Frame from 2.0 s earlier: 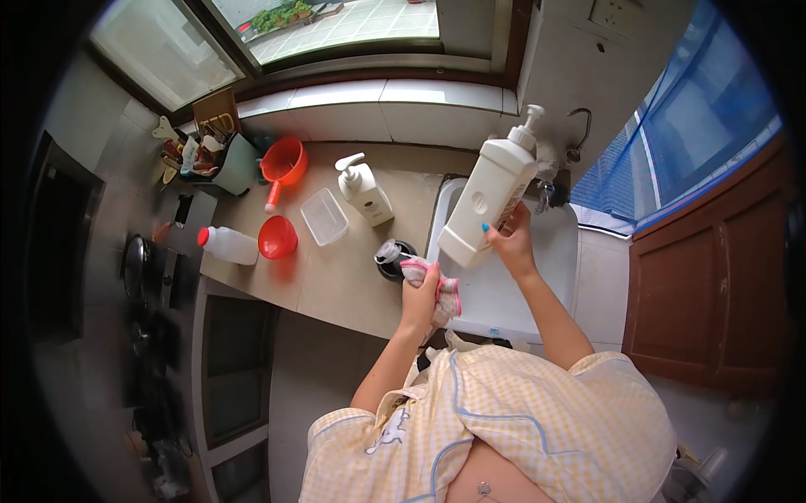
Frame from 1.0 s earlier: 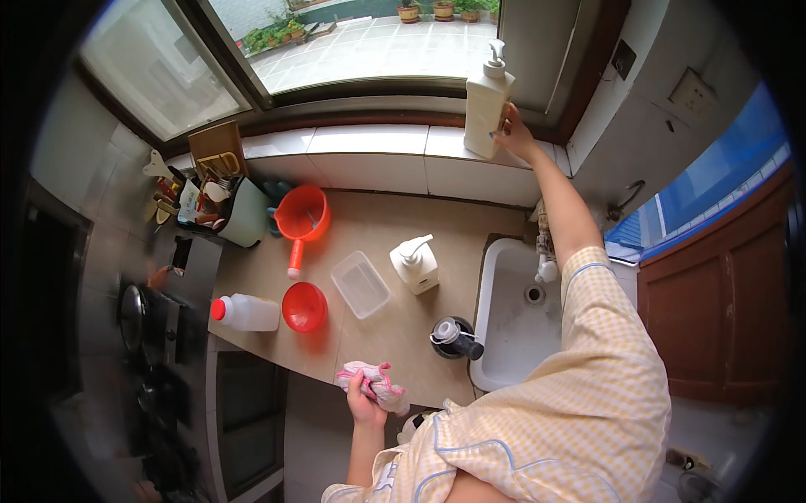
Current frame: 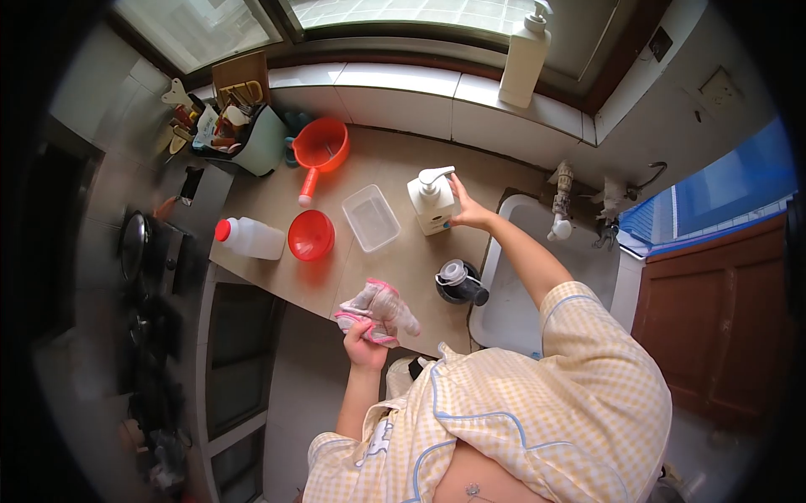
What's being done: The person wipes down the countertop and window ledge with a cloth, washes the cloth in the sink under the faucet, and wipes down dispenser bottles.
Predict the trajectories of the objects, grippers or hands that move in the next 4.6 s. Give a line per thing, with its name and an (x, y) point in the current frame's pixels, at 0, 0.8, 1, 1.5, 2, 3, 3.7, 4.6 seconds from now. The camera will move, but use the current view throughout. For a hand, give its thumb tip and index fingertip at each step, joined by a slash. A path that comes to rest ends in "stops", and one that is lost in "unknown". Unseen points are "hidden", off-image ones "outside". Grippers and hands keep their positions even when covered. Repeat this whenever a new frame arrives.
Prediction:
white pump dispenser bottle: (433, 202) (600, 226) (642, 272) (677, 294) (654, 295) (600, 328) (616, 315) (652, 333)
white cloth with pink trim: (379, 312) (480, 305) (615, 318) (635, 320) (609, 301) (571, 356) (586, 288) (636, 319)
left hand: (366, 322)/(370, 298) (518, 355)/(510, 320) (623, 344)/(628, 312) (643, 343)/(643, 326) (637, 307)/(622, 276) (577, 336)/(600, 301) (590, 300)/(591, 276) (657, 326)/(652, 264)
right hand: (448, 223)/(451, 174) (630, 223)/(598, 202) (654, 279)/(631, 254) (668, 304)/(671, 279) (662, 326)/(669, 286) (682, 311)/(653, 299) (627, 323)/(612, 299) (655, 327)/(668, 291)

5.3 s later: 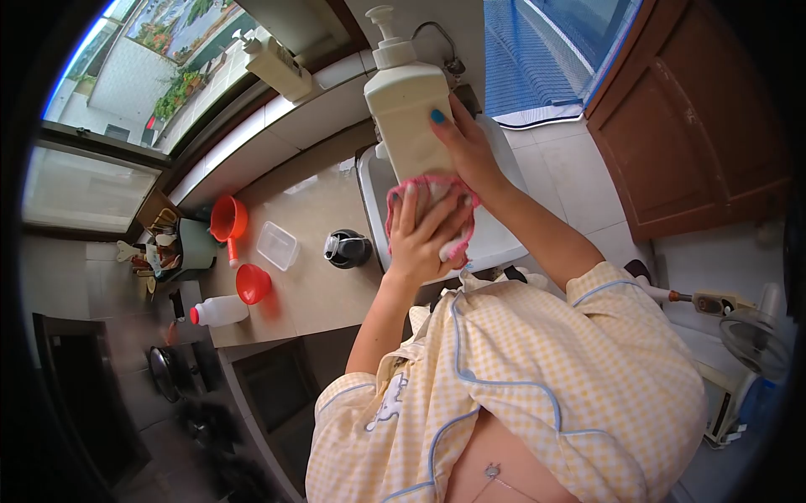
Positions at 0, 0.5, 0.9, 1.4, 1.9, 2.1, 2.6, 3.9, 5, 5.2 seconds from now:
white pump dispenser bottle: (416, 136) (430, 171) (448, 129) (428, 161) (429, 155) (428, 185) (415, 140) (446, 167) (424, 169) (425, 175)
white cloth with pink trim: (432, 214) (404, 143) (443, 192) (408, 167) (412, 118) (427, 124) (390, 153) (415, 167) (375, 180) (378, 181)
left hand: (462, 240)/(467, 210) (433, 167)/(432, 111) (460, 246)/(479, 202) (427, 102)/(397, 77) (429, 139)/(434, 105) (406, 168)/(439, 128) (437, 158)/(377, 115) (454, 169)/(419, 124) (433, 191)/(375, 141) (432, 200)/(382, 119)
right hand: (433, 119)/(439, 86) (446, 125)/(416, 125) (480, 94)/(445, 97) (429, 159)/(444, 128) (432, 189)/(448, 117) (457, 191)/(431, 133) (415, 172)/(443, 115) (435, 198)/(463, 135) (430, 212)/(447, 125) (433, 220)/(440, 132)

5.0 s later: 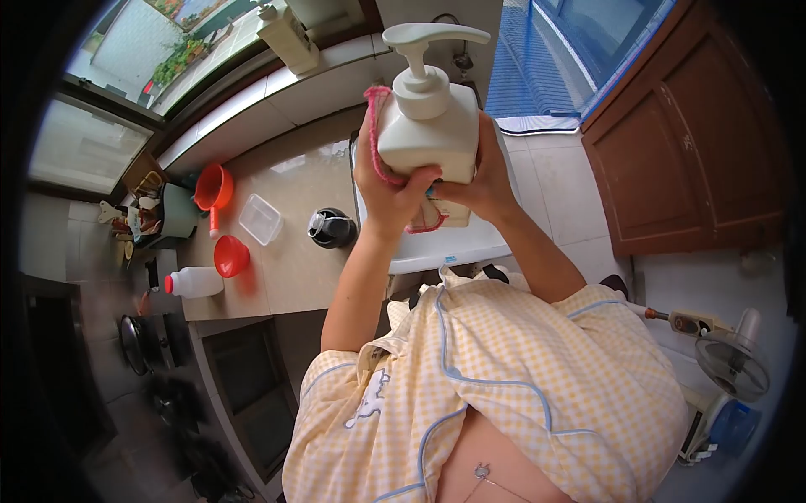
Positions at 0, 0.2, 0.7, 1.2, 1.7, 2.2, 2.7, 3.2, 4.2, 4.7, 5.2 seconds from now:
white pump dispenser bottle: (431, 145) (431, 151) (441, 142) (437, 172) (430, 201) (417, 139) (409, 131) (444, 143) (419, 114) (399, 132) (439, 147)
white cloth with pink trim: (380, 148) (385, 149) (412, 155) (393, 177) (438, 159) (408, 198) (419, 145) (398, 147) (425, 210) (360, 173) (404, 229)
left hand: (438, 166)/(386, 110) (437, 175)/(398, 89) (427, 143)/(404, 114) (424, 162)/(404, 117) (391, 215)/(433, 169) (386, 133)/(379, 120) (436, 146)/(442, 125) (436, 177)/(409, 109) (394, 159)/(419, 160) (388, 160)/(358, 120) (410, 159)/(438, 168)
right hand: (431, 189)/(459, 107) (433, 197)/(451, 112) (430, 177)/(459, 116) (447, 201)/(443, 121) (443, 232)/(418, 163) (406, 164)/(439, 113) (413, 148)/(433, 114) (454, 128)/(455, 87) (413, 128)/(460, 86) (405, 155)/(432, 107) (467, 132)/(464, 104)

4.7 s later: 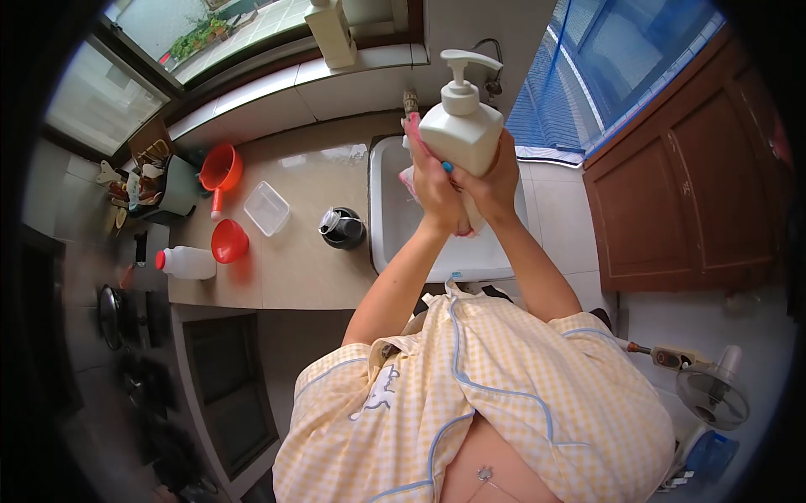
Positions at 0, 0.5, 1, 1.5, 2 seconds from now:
white pump dispenser bottle: (461, 141) (493, 162) (486, 184) (459, 226) (467, 225)
white cloth with pink trim: (413, 174) (429, 238) (403, 224) (413, 237) (411, 239)
left hand: (446, 166)/(418, 121) (446, 170)/(470, 184) (377, 205)/(403, 191) (380, 224)/(393, 207) (378, 231)/(376, 215)
right hand: (456, 164)/(486, 124) (516, 154)/(513, 128) (485, 197)/(519, 175) (466, 244)/(463, 215) (487, 197)/(484, 182)

